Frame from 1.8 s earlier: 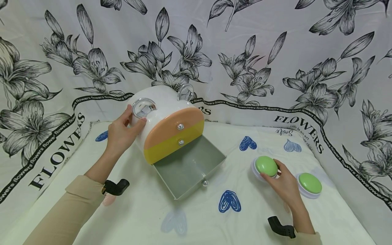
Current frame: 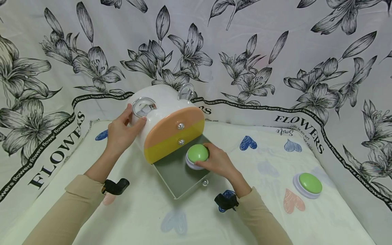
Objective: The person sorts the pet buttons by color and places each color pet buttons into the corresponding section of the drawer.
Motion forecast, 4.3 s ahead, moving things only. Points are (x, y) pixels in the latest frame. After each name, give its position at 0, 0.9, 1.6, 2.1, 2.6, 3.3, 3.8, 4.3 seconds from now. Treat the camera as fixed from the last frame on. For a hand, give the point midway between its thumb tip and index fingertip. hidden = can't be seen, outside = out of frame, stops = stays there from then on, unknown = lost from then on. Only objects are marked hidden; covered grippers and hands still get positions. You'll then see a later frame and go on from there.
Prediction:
green pet button: (197, 156) (187, 162) stops
right hand: (194, 156) (183, 161) (184, 159) (191, 155) (211, 152) (253, 154) (286, 159) (311, 169)

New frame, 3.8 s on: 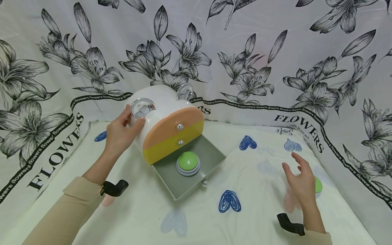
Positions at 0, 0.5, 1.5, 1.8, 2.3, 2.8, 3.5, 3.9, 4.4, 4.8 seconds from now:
green pet button: (317, 185) (317, 185) (308, 183) (306, 181) (286, 167) (259, 155) (223, 150) (210, 153) (204, 157) (200, 159)
right hand: (286, 158) (311, 169) (311, 182) (308, 179) (286, 166) (257, 154) (220, 148) (206, 151) (199, 156) (195, 159)

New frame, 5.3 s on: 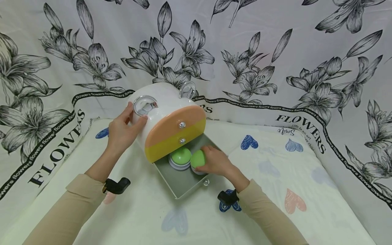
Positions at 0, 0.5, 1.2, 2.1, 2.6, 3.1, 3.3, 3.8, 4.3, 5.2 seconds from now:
gray-green drawer: (190, 166) (190, 166) (190, 166) (190, 166) (190, 166) (190, 166) (190, 166) (190, 166) (189, 164) (184, 160)
right hand: (194, 160) (194, 163) (195, 163) (209, 159) (213, 177) (204, 184) (202, 185) (202, 183) (200, 179) (193, 169)

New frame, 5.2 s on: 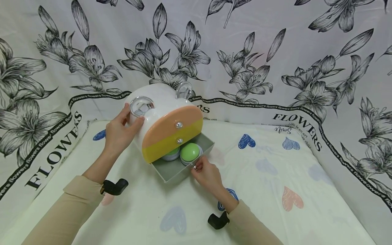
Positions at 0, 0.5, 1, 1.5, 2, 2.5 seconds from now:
gray-green drawer: (182, 160) (180, 158) (179, 156) (178, 154) stops
right hand: (190, 169) (186, 164) (182, 161) (179, 158) (176, 156) (175, 155)

